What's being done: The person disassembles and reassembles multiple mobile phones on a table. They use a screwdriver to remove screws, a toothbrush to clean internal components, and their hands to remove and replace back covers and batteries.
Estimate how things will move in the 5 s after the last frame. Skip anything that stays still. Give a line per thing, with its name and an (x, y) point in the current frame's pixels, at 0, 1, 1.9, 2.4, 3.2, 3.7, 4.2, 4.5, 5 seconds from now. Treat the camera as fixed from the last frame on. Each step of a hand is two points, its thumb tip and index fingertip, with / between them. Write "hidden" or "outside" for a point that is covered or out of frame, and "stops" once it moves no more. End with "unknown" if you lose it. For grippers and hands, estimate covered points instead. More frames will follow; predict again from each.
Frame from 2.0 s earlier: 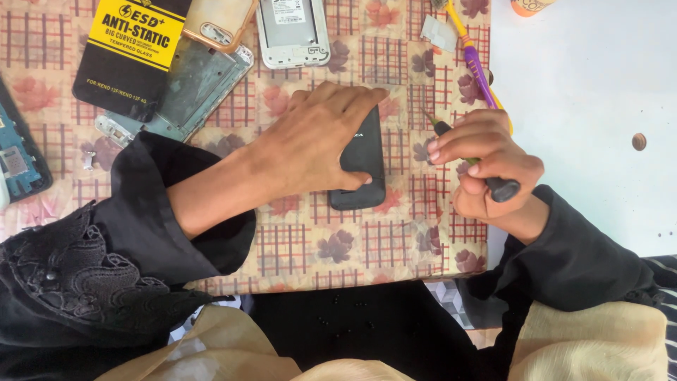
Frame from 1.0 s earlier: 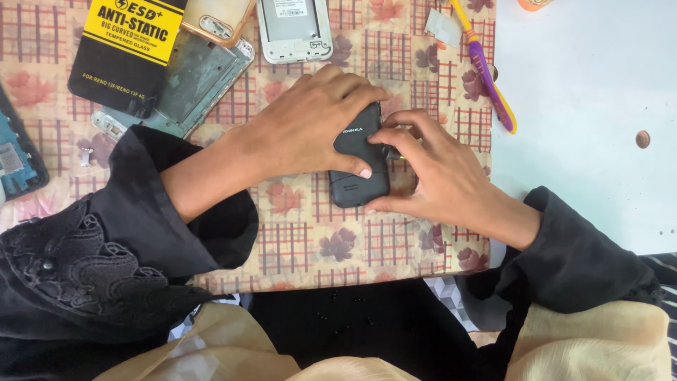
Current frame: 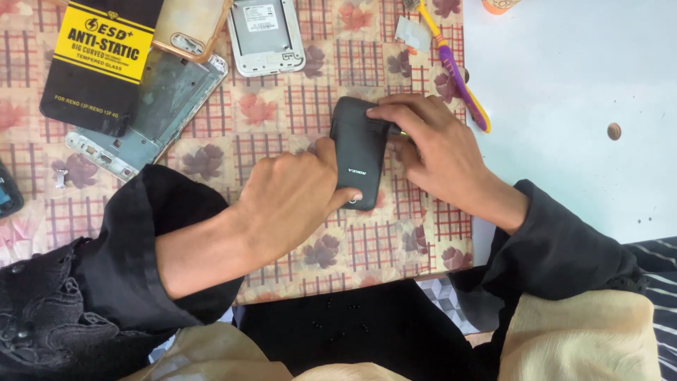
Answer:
black phone back cover: (359, 151) (522, 69) (510, 88) stops
blue circuit board: hidden (355, 165) (355, 165) (355, 164) (415, 81) stops
green and black screwdriver: (398, 130) (570, 88) (425, 181) (389, 214) (484, 118) (523, 128) (453, 104) (528, 51) (467, 90)
left hand: (358, 198)/(312, 166) (363, 202)/(369, 145) (338, 224)/(352, 134) (350, 226)/(364, 122) (343, 222)/(353, 111) (356, 166)/(351, 125) (357, 156)/(363, 122) (352, 155)/(363, 121) (349, 154)/(359, 122)
right hand: (401, 146)/(375, 117) (566, 28)/(573, 24) (402, 177)/(398, 159) (375, 216)/(378, 196) (472, 126)/(500, 78) (492, 119)/(530, 93) (436, 123)/(448, 86) (518, 69)/(522, 37) (462, 91)/(472, 70)

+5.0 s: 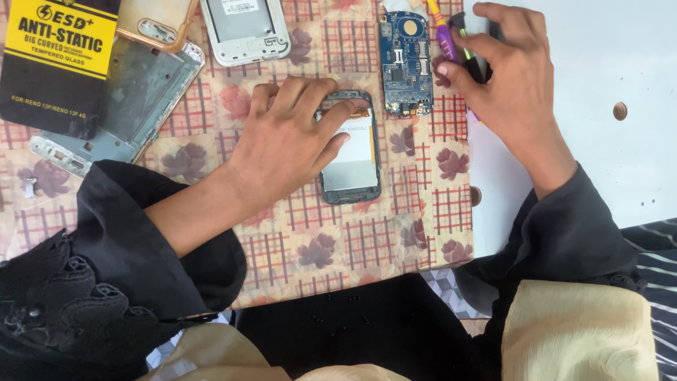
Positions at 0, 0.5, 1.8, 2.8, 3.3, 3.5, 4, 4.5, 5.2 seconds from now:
black phone body with screen: (349, 146) (351, 145) (328, 150) (342, 150) stops
blue circuit board: (405, 64) (405, 64) (351, 155) (334, 154) stops
yellow and purple toothbrush: (445, 40) (477, 59) (380, 236) (377, 234) (380, 233) (376, 234) (373, 233) (376, 234) (363, 247)
left hand: (339, 141)/(348, 107) (341, 133)/(335, 97) (324, 124)/(337, 88) (333, 120)/(335, 103) (338, 128)/(333, 111) (342, 140)/(332, 110) stops
right hand: (454, 71)/(463, 47) (477, 68)/(488, 38) (367, 212)/(372, 200) (362, 213)/(359, 197) (364, 211)/(360, 194) (361, 206)/(362, 191) (359, 205)/(361, 186) (363, 212)/(361, 194) (368, 201)/(358, 189)

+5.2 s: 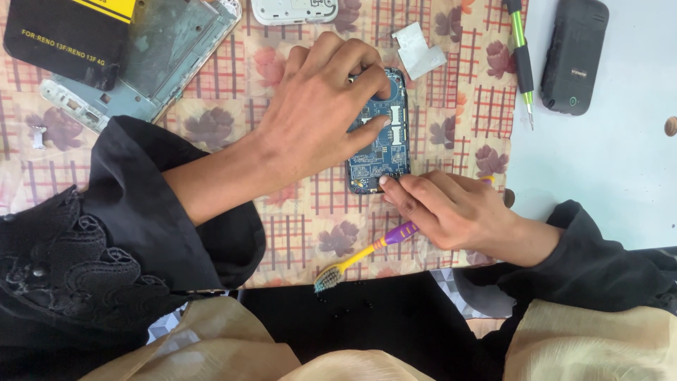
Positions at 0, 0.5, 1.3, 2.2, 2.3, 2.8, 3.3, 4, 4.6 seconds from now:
yellow and purple toothbrush: (398, 235) (458, 129) (432, 129) (461, 127) (454, 149) (452, 193) (423, 181) (459, 149) (436, 182)
left hand: (379, 121)/(374, 96) (360, 161)/(379, 91) (353, 169)/(374, 79) (348, 168)/(375, 76) (348, 168)/(375, 76) (351, 165)/(367, 78) (350, 164)/(369, 81) (350, 118)/(375, 82) (345, 111)/(375, 84)
right hand: (397, 191)/(390, 177) (466, 140)/(459, 114) (448, 143)/(435, 144) (464, 150)/(444, 134) (458, 164)/(436, 142) (472, 198)/(449, 189) (457, 193)/(416, 181) (476, 151)/(453, 146) (460, 186)/(431, 177)

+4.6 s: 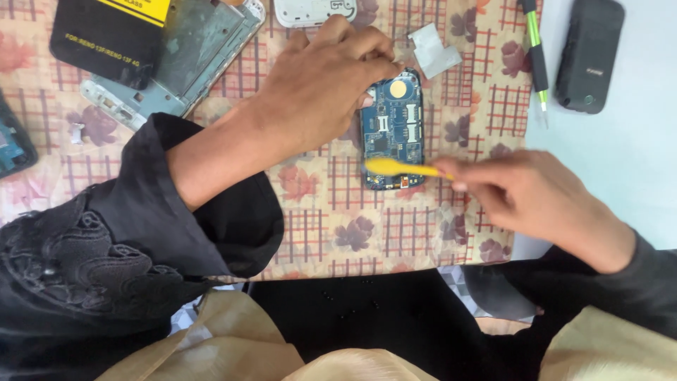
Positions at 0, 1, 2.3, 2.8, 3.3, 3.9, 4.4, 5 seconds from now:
black phone back cover: (589, 56) (589, 56) (593, 48) (417, 136) (408, 139) (389, 149) (408, 140) (400, 133)
black phone body with screen: (392, 130) (391, 133) (387, 128) (376, 132) (374, 148) (386, 149) (369, 148) (386, 136)
blue circuit board: (392, 130) (391, 134) (387, 129) (373, 143) (371, 159) (369, 157) (367, 155) hidden
yellow and purple toothbrush: (450, 174) (500, 6) (489, 17) stops
left hand: (359, 99)/(390, 72) (376, 113)/(396, 81) (372, 157)/(405, 86) (386, 114)/(401, 66) (384, 83)/(398, 68) (399, 109)/(421, 90) (391, 61)/(404, 43) (397, 95)/(402, 57)
right hand: (473, 179)/(443, 170) (508, 28)/(506, 1) (562, 39)/outside (393, 149)/(409, 71) (424, 214)/(393, 143) (384, 226)/(392, 152) (444, 184)/(433, 172) (416, 195)/(406, 179)

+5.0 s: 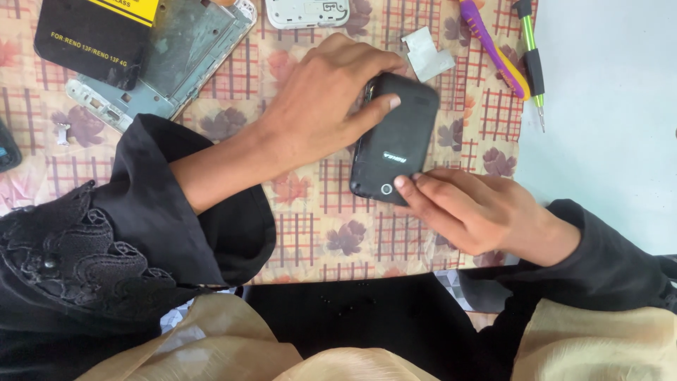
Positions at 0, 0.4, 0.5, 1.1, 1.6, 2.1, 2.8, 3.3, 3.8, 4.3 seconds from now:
black phone back cover: (395, 139) (393, 142) (394, 141) (391, 137) (392, 147) (399, 145) (427, 163) (431, 161) (420, 128) (423, 132)
black phone body with screen: (381, 142) (387, 144) (388, 143) (387, 139) (389, 150) (394, 147) (421, 167) (425, 165) (416, 133) (418, 136)
left hand: (391, 101)/(395, 64) (391, 118)/(397, 70) (391, 117)/(396, 68) (387, 119)/(377, 63) (388, 152)/(364, 80) (402, 123)/(399, 98) (429, 166)/(420, 127) (422, 170)/(412, 152) (405, 142)/(408, 113) (409, 137)/(411, 118)
right hand: (411, 199)/(401, 183) (399, 211)/(407, 187) (400, 210)/(405, 188) (398, 204)/(391, 195) (398, 211)/(392, 204) (414, 186)/(434, 145) (455, 149)/(448, 125) (459, 142)/(453, 128) (418, 163)/(488, 92) (393, 209)/(471, 91)

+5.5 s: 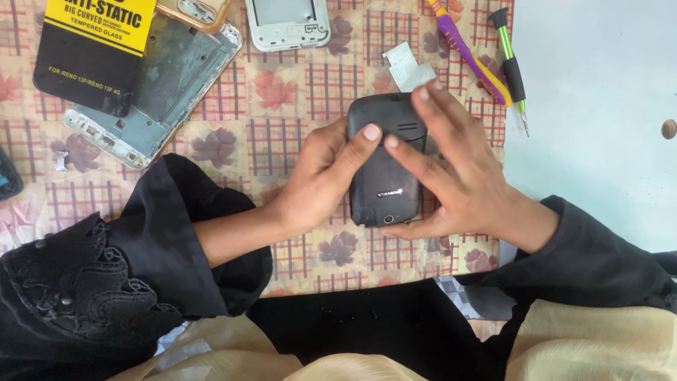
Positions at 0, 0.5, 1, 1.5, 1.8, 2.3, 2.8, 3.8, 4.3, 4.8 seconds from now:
black phone back cover: (387, 159) (392, 169) (391, 160) (393, 169) (394, 168) (395, 158) (409, 168) (412, 176) (407, 148) (397, 162)
black phone body with screen: (386, 161) (384, 167) (390, 162) (392, 171) (393, 170) (395, 160) (408, 170) (412, 189) (405, 163) (397, 172)
left hand: (370, 133)/(391, 128) (369, 129)/(388, 134) (373, 138)/(397, 142) (373, 139)/(398, 141) (374, 139)/(399, 140) (385, 146)/(398, 128) (397, 168)/(405, 99) (395, 183)/(393, 160) (369, 165)/(386, 138) (380, 169)/(390, 153)
right hand: (381, 231)/(386, 147) (386, 239)/(389, 215) (369, 235)/(375, 204) (375, 244)/(383, 187) (378, 241)/(385, 189) (379, 233)/(395, 160) (431, 220)/(428, 199) (437, 186)/(447, 174) (429, 167)/(454, 137) (424, 165)/(428, 154)

